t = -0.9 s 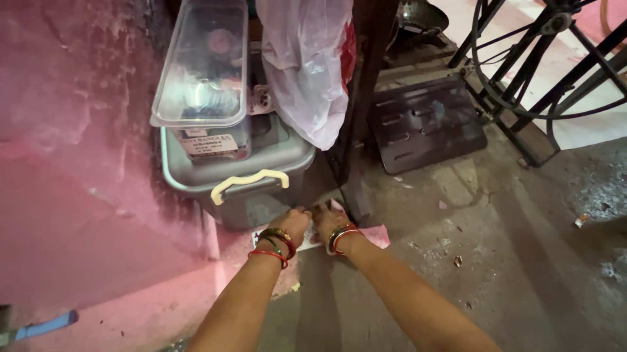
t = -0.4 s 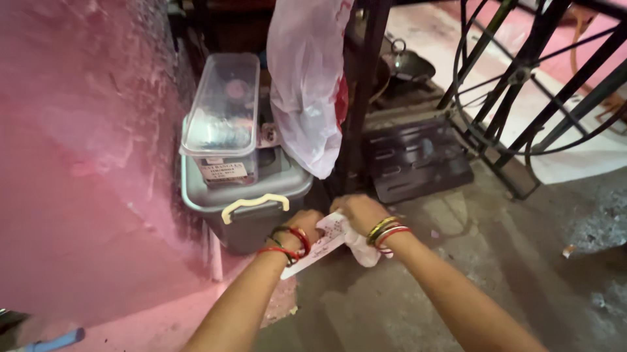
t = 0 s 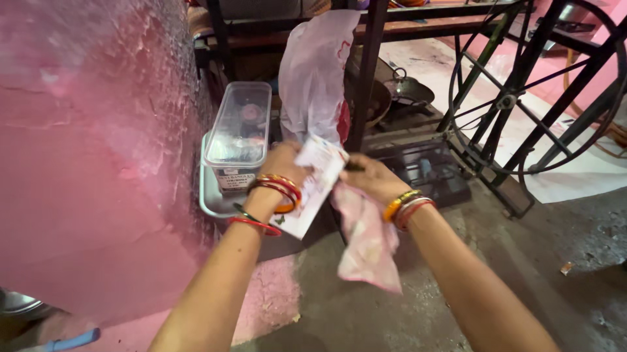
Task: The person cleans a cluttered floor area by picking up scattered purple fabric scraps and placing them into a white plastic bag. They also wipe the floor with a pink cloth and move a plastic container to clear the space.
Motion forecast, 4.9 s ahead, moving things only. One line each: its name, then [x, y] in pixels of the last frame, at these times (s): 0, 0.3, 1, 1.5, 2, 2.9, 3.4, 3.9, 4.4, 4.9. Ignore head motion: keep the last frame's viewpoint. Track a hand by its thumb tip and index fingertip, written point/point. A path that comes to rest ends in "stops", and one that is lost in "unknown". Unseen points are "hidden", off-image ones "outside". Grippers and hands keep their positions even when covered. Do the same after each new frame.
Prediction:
pink cloth: [366, 238] [307, 219] [402, 101] [356, 182] [324, 170] [378, 106] [363, 191] [365, 224] [361, 210] [363, 169]
white card with butterfly print: [312, 186] [264, 136] [248, 177] stops
white plastic bag with red print: [315, 83] [315, 83] [319, 76] [302, 94] [259, 91] stops
clear plastic container with lid: [240, 132] [240, 132] [240, 132] [240, 132] [217, 145] [206, 141] stops
left hand: [311, 169]/[299, 151] [258, 131]/[244, 111] [354, 157]/[354, 109] [306, 139]/[307, 117] [277, 134]/[270, 129] [322, 162]/[326, 146] [342, 183]/[343, 166] [347, 218]/[345, 217] [336, 199]/[336, 187] [334, 139]/[338, 147]
right hand: [341, 178]/[336, 165] [280, 176]/[285, 134] [411, 97]/[425, 70] [357, 147]/[369, 139] [281, 162]/[281, 141] [361, 122]/[391, 94] [367, 198]/[370, 186] [366, 232]/[360, 204] [366, 216]/[365, 205] [370, 163]/[362, 153]

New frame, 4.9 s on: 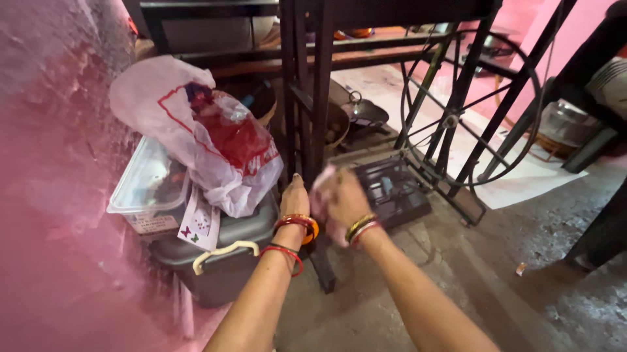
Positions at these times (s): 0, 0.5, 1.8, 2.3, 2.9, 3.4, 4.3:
pink cloth: [325, 200] [311, 188] [322, 218] [332, 248] [324, 241] [379, 286] [352, 214]
left hand: [295, 173]/[300, 179] [324, 171]/[325, 168] [309, 233]/[308, 232] [310, 239]/[311, 238] [304, 240]/[303, 239] [345, 221]/[312, 205] [358, 227]/[358, 217]
right hand: [331, 195]/[322, 186] [321, 186]/[321, 181] [337, 227]/[327, 220] [330, 225]/[333, 216] [324, 268]/[321, 243] [363, 253]/[364, 243] [370, 234]/[357, 221]

